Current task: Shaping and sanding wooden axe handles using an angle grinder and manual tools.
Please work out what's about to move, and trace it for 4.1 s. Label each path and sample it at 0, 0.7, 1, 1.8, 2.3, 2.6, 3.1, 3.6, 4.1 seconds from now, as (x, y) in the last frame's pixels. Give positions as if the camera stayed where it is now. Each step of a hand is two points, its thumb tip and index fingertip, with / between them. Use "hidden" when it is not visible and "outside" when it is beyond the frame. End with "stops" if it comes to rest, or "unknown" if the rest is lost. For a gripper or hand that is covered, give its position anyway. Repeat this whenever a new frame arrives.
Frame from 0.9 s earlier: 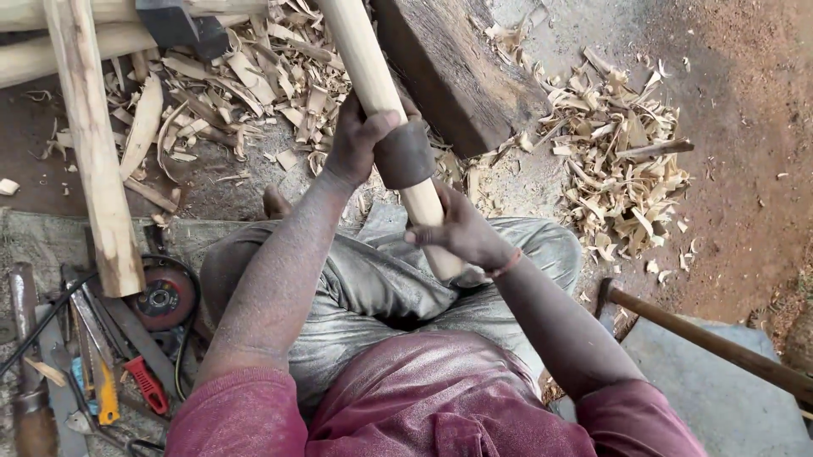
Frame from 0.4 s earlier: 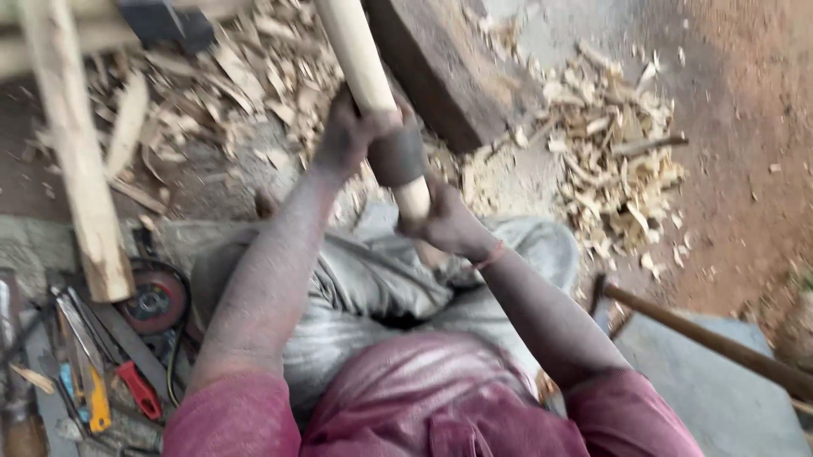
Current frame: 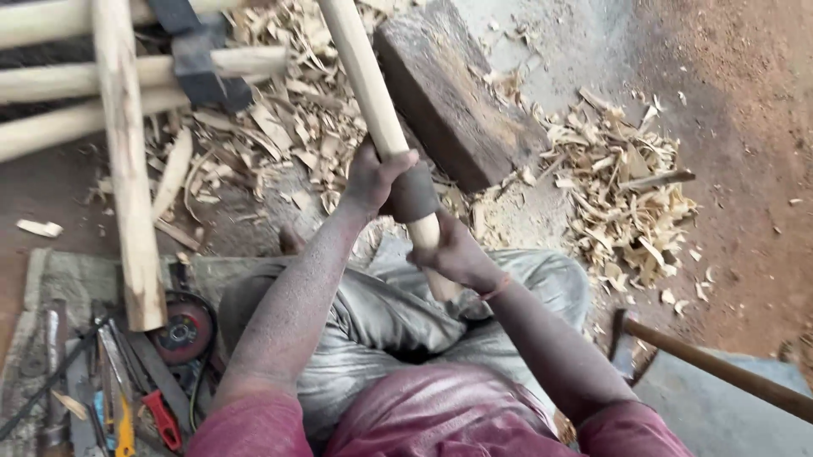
pale wooden axe handle: (377, 108) (395, 91) (382, 88) (399, 98) (367, 169) (420, 237) (495, 245) (359, 151) (357, 132)
dark metal axe head: (413, 193) (405, 131) (395, 119) (416, 163) (334, 146) (271, 144) (267, 151) (278, 175) (278, 175)
left hand: (410, 155)/(405, 143) (351, 75)/(407, 94) (337, 86)/(405, 123) (422, 133)/(405, 97) (315, 109)/(296, 91) (260, 100)/(244, 98) (255, 126)/(236, 120) (338, 183)/(332, 149) (266, 229)/(246, 196)
right hand: (409, 254)/(417, 215) (505, 207)/(402, 192) (505, 196)/(396, 175) (397, 224)/(409, 189) (528, 322)/(516, 289) (631, 396)/(625, 363) (680, 302)/(685, 280) (543, 174)/(544, 138) (610, 190)/(653, 178)

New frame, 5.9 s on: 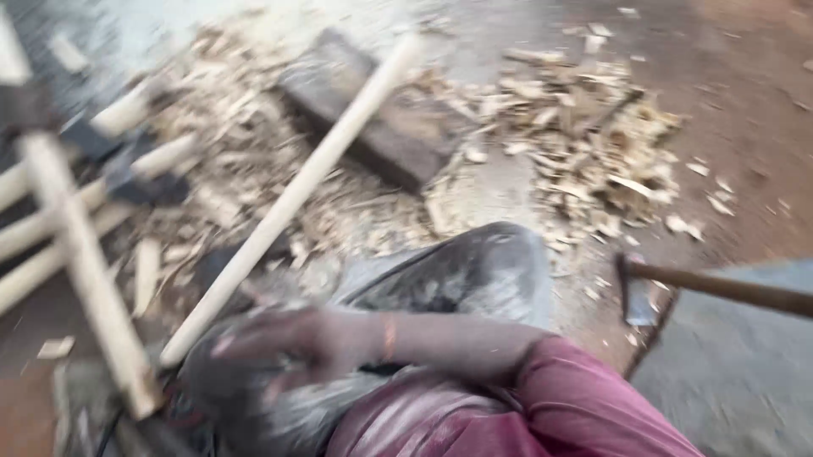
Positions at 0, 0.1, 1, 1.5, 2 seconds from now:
pale wooden axe handle: (299, 190) (299, 190) (299, 190) (299, 190) (264, 228)
yellow and black angle grinder: hidden (82, 393) (400, 168) (486, 79) (400, 122)
left hand: (74, 422)/(124, 378) (121, 374)/(161, 338) (417, 207)/(413, 175) (331, 213)/(301, 187) (282, 223)/(272, 209)
right hand: (275, 392)/(231, 348) (264, 409)/(218, 367) (425, 184)/(400, 175) (479, 98)/(472, 85) (405, 156)/(399, 113)

